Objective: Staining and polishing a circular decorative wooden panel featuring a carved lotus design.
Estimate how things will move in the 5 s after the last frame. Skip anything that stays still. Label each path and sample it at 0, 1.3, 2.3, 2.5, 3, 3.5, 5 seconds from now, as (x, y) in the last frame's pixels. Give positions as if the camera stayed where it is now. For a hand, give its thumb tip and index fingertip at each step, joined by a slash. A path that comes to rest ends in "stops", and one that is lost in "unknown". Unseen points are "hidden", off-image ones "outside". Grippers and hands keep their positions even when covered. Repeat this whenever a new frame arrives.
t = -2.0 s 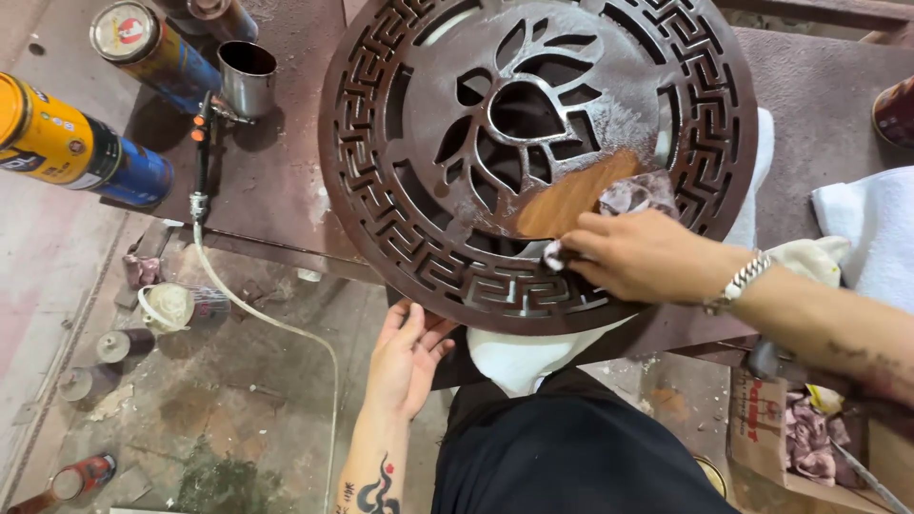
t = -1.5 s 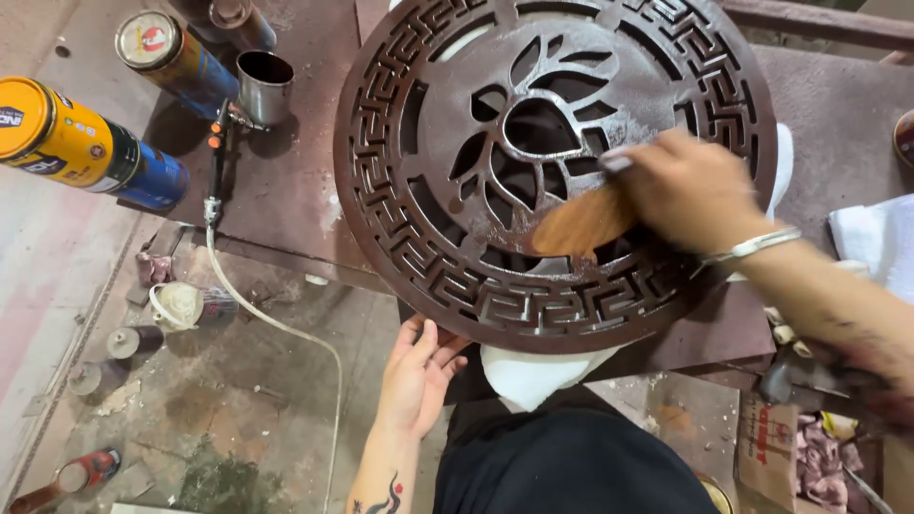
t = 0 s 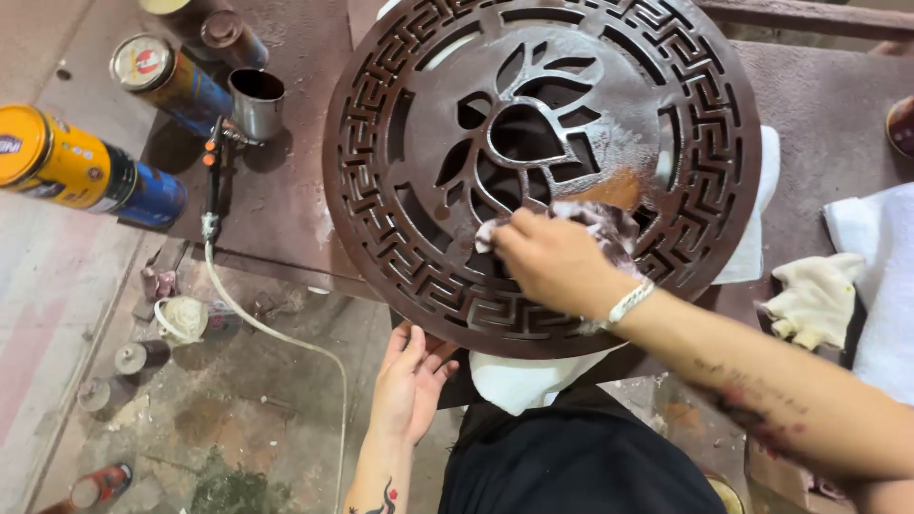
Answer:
stained white rag: (588, 226) (589, 175) (587, 211) (562, 193) (520, 229) (638, 216) (525, 262)
right hand: (513, 241)/(506, 227) (608, 182)/(613, 174) (592, 214)/(582, 190) (572, 200)/(571, 185) (520, 249)/(524, 230) (616, 202)/(600, 190) (532, 261)/(519, 252)

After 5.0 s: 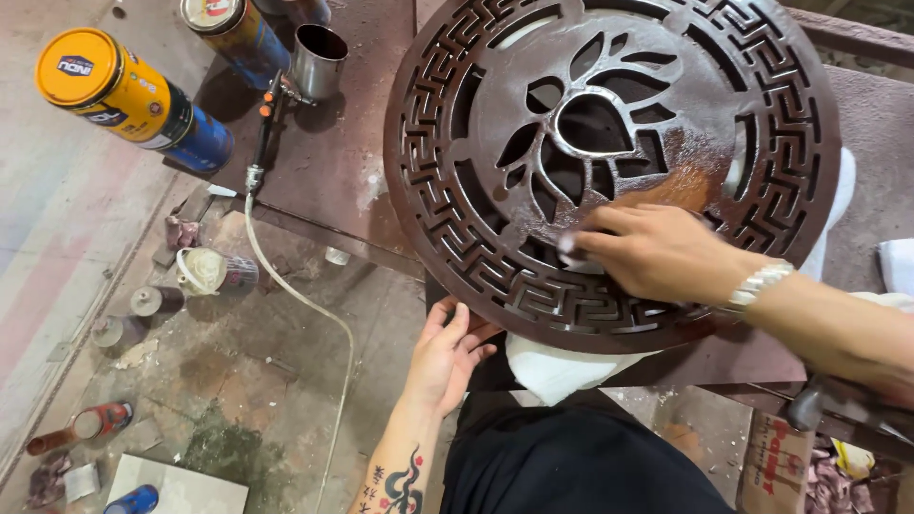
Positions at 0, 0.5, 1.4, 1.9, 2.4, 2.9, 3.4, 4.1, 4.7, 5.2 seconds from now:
stained white rag: (578, 250) (565, 249) (629, 224) (581, 213) (611, 246) (612, 271) (621, 261) (725, 257) (408, 279) (445, 296)
left hand: (460, 303)/(464, 300) (465, 306)/(469, 302) (452, 302)/(457, 301) (460, 304)/(464, 301) (448, 302)/(455, 298) (451, 301)/(455, 296) (456, 312)/(462, 297) (391, 325)/(441, 315) (419, 324)/(410, 269) (450, 338)/(402, 260)
right hand: (586, 250)/(574, 239) (578, 248)/(566, 241) (561, 249)/(548, 240) (595, 224)/(589, 208) (618, 268)/(610, 246) (625, 280)/(615, 269) (637, 284)/(616, 257) (747, 233)/(738, 195) (451, 328)/(425, 248) (488, 334)/(478, 292)

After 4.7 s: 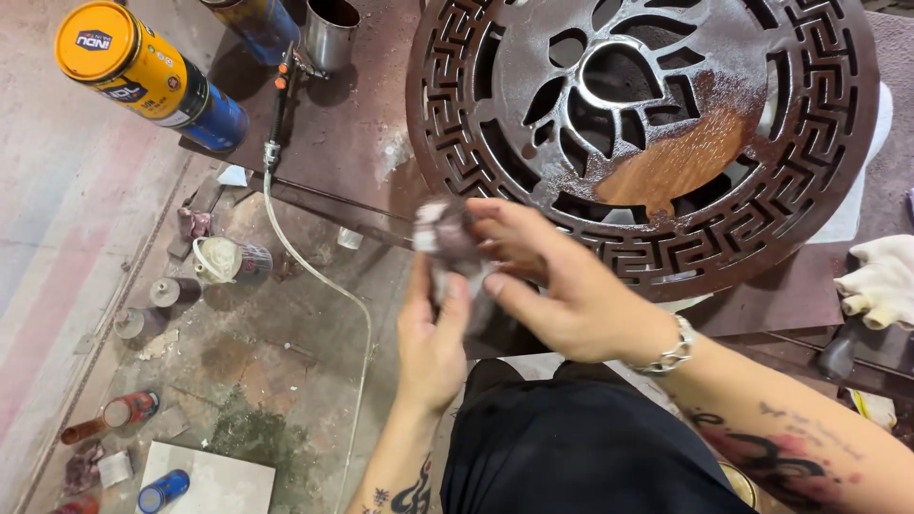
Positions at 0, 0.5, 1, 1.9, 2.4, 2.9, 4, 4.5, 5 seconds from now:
stained white rag: (450, 243) (485, 259) (708, 240) (747, 187) (777, 97) (710, 166) outside (698, 197) (661, 177)
left hand: (462, 288)/(446, 236) (495, 299)/(439, 225) (530, 244)/(597, 213) (721, 183)/(712, 179) (699, 34)/(697, 24) (675, 198)/(684, 163) unknown
right hand: (500, 286)/(471, 206) (531, 295)/(516, 255) (777, 236)/(737, 216) (786, 221)/(789, 121) outside/(897, 53) (809, 146)/(794, 96) outside (820, 161)/(815, 144) (687, 244)/(691, 233)

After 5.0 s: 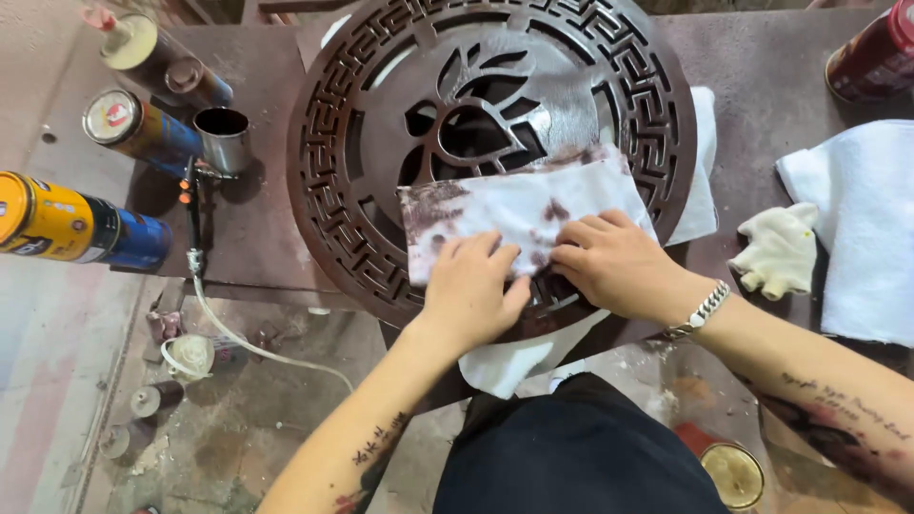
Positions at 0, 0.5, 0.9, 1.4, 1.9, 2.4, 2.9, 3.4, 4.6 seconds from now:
stained white rag: (521, 211) (483, 206) (450, 187) (483, 204) (496, 198) (497, 196) (513, 201) (528, 218) (568, 136)
round carved wooden lotus panel: (490, 146) (490, 146) (490, 146) (483, 144) (500, 127) (500, 127) (501, 134) (509, 139) (501, 134)
left hand: (524, 279)/(514, 247) (439, 186)/(482, 176) (462, 233)/(464, 183) (517, 245)/(517, 201) (524, 250)/(532, 198) (527, 248)/(534, 202) (541, 256)/(553, 201) (554, 277)/(561, 217) (597, 193)/(594, 136)
right hand: (558, 266)/(558, 255) (514, 270)/(497, 227) (670, 194)/(666, 175) (666, 239)/(655, 242) (674, 279)/(677, 259) (756, 250)/(796, 226) (688, 184)/(684, 192) (691, 187)/(683, 204) (682, 194)/(674, 213)

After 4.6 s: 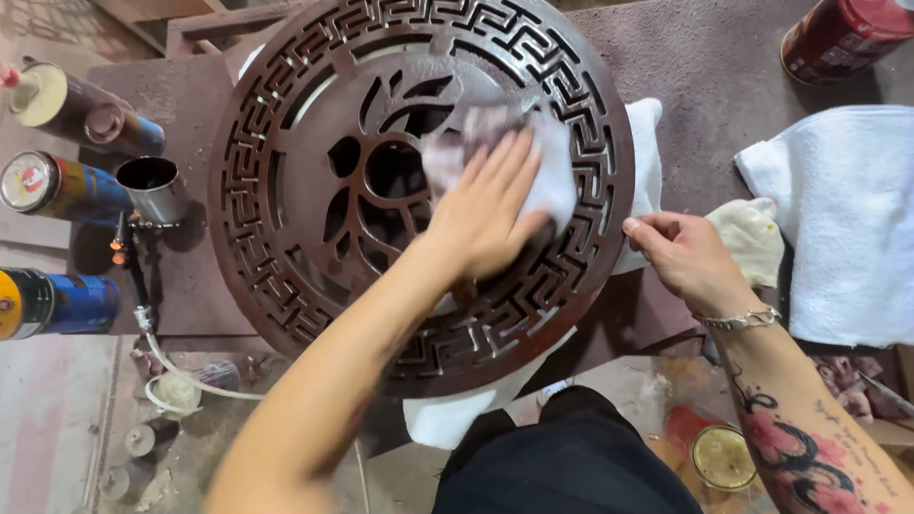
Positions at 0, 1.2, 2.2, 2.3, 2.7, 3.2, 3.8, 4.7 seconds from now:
stained white rag: (503, 164) (498, 196) (497, 193) (488, 227) (494, 210) (498, 214) (509, 147) (487, 95)
round carved wooden lotus panel: (420, 183) (428, 175) (429, 166) (430, 171) (432, 163) (435, 166) (431, 168) (429, 172)
left hand: (540, 226)/(532, 159) (533, 246)/(527, 188) (532, 243)/(524, 185) (523, 274)/(522, 214) (532, 259)/(533, 204) (534, 254)/(533, 199) (538, 191)/(535, 136) (517, 121)/(503, 72)
right hand: (632, 215)/(628, 234) (635, 210)/(633, 231) (634, 222)/(630, 241) (634, 223)/(629, 242) (634, 229)/(628, 243) (632, 231)/(629, 249) (627, 245)/(622, 254) (626, 242)/(618, 257)

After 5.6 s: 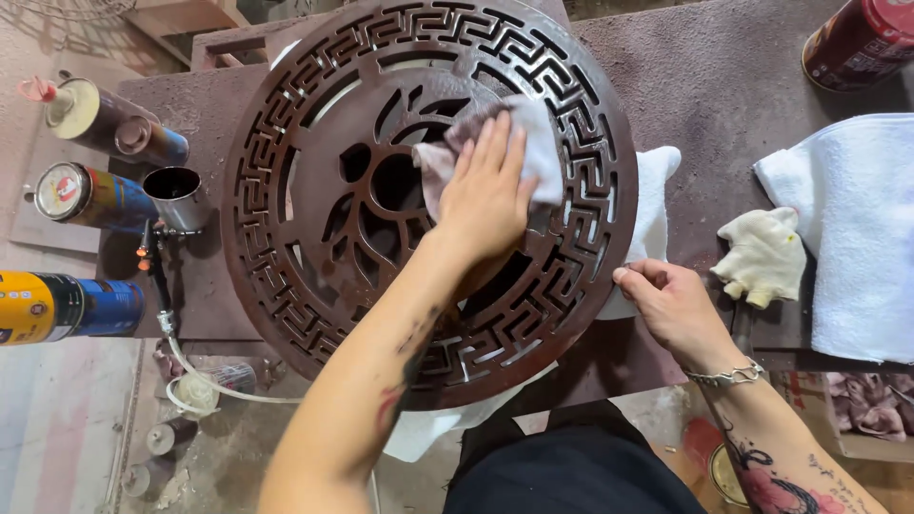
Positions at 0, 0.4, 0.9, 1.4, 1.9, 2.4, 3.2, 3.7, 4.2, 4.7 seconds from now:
stained white rag: (493, 154) (500, 144) (487, 127) (500, 146) (504, 174) (508, 200) (510, 212) (513, 188) (516, 148) (502, 126)
left hand: (532, 186)/(521, 135) (539, 166)/(524, 116) (530, 150)/(511, 100) (542, 185)/(523, 135) (537, 208)/(529, 158) (534, 247)/(537, 201) (531, 254)/(541, 205) (539, 225)/(539, 169) (550, 172)/(539, 118) (542, 146)/(526, 97)
right hand: (621, 270)/(619, 286) (619, 274)/(615, 291) (615, 285)/(610, 299) (612, 292)/(612, 308) (612, 293)/(609, 306) (611, 302)/(610, 316) (612, 297)/(613, 314) (621, 299)/(613, 309) (614, 304)/(607, 316) (609, 300)/(608, 312)

